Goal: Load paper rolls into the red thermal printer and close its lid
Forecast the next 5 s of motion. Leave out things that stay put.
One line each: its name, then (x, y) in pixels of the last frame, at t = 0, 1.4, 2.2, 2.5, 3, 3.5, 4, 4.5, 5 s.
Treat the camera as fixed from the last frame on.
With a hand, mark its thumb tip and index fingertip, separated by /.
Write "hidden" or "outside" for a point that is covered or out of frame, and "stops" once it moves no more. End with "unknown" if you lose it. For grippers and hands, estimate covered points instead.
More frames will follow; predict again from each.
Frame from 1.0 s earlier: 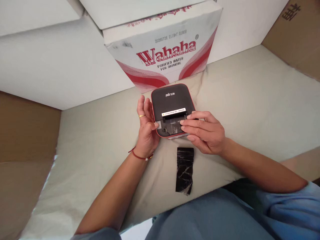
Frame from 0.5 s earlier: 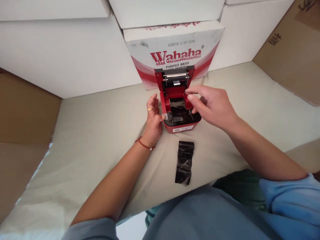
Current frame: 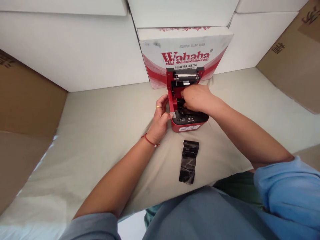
black paper roll with white core: (184, 105) (216, 130) stops
black paper roll with white core: (191, 145) (191, 154) (182, 102) (183, 103) (187, 103) (187, 103) (187, 103) hidden hidden
left hand: (173, 116)/(167, 95) (173, 116)/(168, 95) (173, 116)/(169, 95) (173, 116)/(169, 95) (169, 112)/(162, 97) (183, 127)/(196, 120) (187, 126)/(198, 121) (168, 113)/(177, 103) (170, 112)/(166, 96)
right hand: (188, 102)/(185, 101) (194, 157)/(191, 152) (187, 99)/(184, 98) (182, 102)/(182, 100) (195, 137)/(183, 122) (217, 100)/(210, 74) (206, 84)/(192, 87) (200, 110)/(190, 106) (203, 115)/(191, 103)

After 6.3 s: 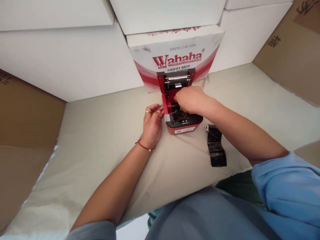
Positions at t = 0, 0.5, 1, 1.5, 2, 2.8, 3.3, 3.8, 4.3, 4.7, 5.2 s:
black paper roll with white core: (214, 130) (214, 130) (213, 130) (221, 119) (179, 104) (178, 100) (178, 105) (180, 103) stops
black paper roll with white core: (177, 107) (217, 95) (224, 111) stops
left hand: (160, 109)/(156, 107) (160, 115)/(158, 111) (162, 118)/(161, 115) (162, 117)/(161, 115) (162, 117)/(162, 115) (163, 117)/(162, 115) (159, 111)/(160, 109) (181, 129)/(187, 124) (179, 129)/(188, 126) (178, 129)/(185, 125) (164, 115)/(170, 109)
right hand: (173, 104)/(177, 105) (214, 101)/(210, 98) (212, 129)/(208, 128) (220, 124)/(209, 117) (183, 103)/(179, 103) (180, 101)/(177, 100) (178, 103)/(173, 103) (188, 122)/(180, 105) (192, 71)/(181, 78) (195, 110)/(185, 105) (195, 109)/(185, 106)

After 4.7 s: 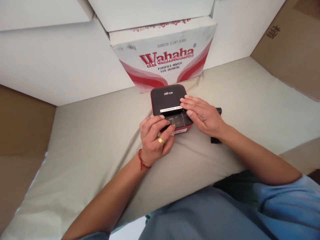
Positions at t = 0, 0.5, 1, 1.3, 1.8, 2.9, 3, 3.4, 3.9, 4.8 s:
black paper roll with white core: (168, 107) (168, 107) (168, 107) (168, 107) (168, 107) (168, 107) (167, 108) (169, 110) (177, 121) (193, 144)
left hand: (169, 132)/(176, 128) (152, 119)/(160, 112) (155, 112)/(143, 86) (155, 100)/(156, 91) (157, 120)/(148, 94) (148, 110)/(146, 100) (151, 109)/(151, 103) (153, 109)/(155, 104) (148, 111)/(147, 109) (146, 114)/(136, 112)
right hand: (186, 112)/(176, 107) (186, 112)/(175, 108) (186, 133)/(176, 126) (187, 133)/(177, 126) (189, 132)/(179, 126) (172, 99)/(174, 105) (170, 101)/(174, 106) (170, 105)/(172, 106) unknown

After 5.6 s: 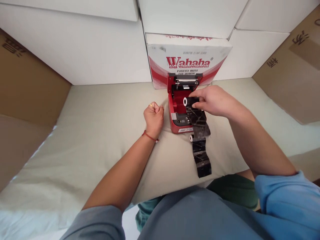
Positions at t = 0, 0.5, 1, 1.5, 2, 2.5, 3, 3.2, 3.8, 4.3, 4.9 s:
black paper roll with white core: (191, 102) (181, 103) (184, 107) (184, 107) (184, 107) (184, 107) (184, 107) (184, 107) (182, 102) (219, 124) (219, 138)
left hand: (160, 107)/(154, 114) (181, 118)/(183, 114) (190, 129)/(192, 120) (190, 132)/(190, 124) (168, 116)/(174, 103) (173, 115)/(163, 90) (173, 117)/(161, 90) (173, 118)/(163, 92) (173, 117)/(168, 92) stops
right hand: (193, 105)/(186, 102) (184, 104)/(181, 101) (201, 71)/(196, 77) (202, 87)/(189, 92) (200, 112)/(188, 108) (199, 124)/(188, 117) (196, 130)/(190, 127) (202, 106)/(192, 110) (187, 105)/(184, 103) (215, 122)/(212, 123) (199, 143)/(193, 139)

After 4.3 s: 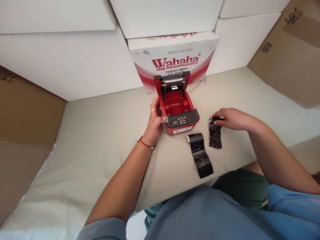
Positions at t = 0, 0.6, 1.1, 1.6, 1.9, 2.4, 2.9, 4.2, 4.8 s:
black paper roll with white core: (195, 139) (195, 140) (197, 126) (173, 104) (173, 106) (178, 106) stops
black paper roll with white core: (215, 121) (214, 137) stops
left hand: (167, 119)/(160, 96) (167, 119)/(160, 96) (157, 109)/(155, 108) (158, 110)/(156, 109) (169, 118)/(171, 113) (182, 127)/(187, 121) (181, 127)/(188, 121) (163, 116)/(149, 92) (166, 119)/(158, 95)
right hand: (213, 119)/(210, 120) (198, 142)/(192, 138) (198, 128)/(190, 121) (179, 104)/(176, 104) (176, 103)/(174, 103) (195, 88)/(190, 90) (190, 76)/(176, 86) (195, 131)/(185, 128) (185, 101)/(180, 106)

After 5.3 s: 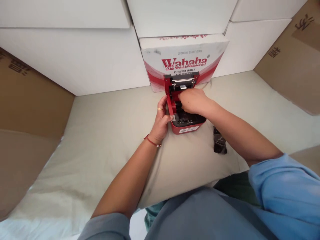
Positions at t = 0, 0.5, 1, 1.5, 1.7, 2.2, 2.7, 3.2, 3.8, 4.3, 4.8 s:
black paper roll with white core: (180, 105) (191, 98) (193, 142) stops
black paper roll with white core: (219, 137) (219, 137) (219, 137) (220, 124) (235, 126) (181, 103) (181, 100) (182, 104) (183, 107) stops
left hand: (173, 118)/(167, 96) (174, 118)/(168, 96) (172, 118)/(168, 96) (173, 118)/(168, 96) (173, 119)/(168, 96) (174, 118)/(169, 96) (174, 119)/(170, 96) (173, 119)/(170, 96) (173, 118)/(169, 96) (186, 129)/(187, 113) (189, 128)/(200, 123)
right hand: (179, 105)/(179, 104) (191, 105)/(192, 100) (196, 142)/(192, 138) (221, 127)/(217, 123) (233, 132)/(224, 125) (188, 103)/(186, 102) (181, 105)/(182, 102) (187, 104)/(185, 103) (188, 114)/(183, 112) (200, 127)/(191, 123) (198, 66)/(188, 66)

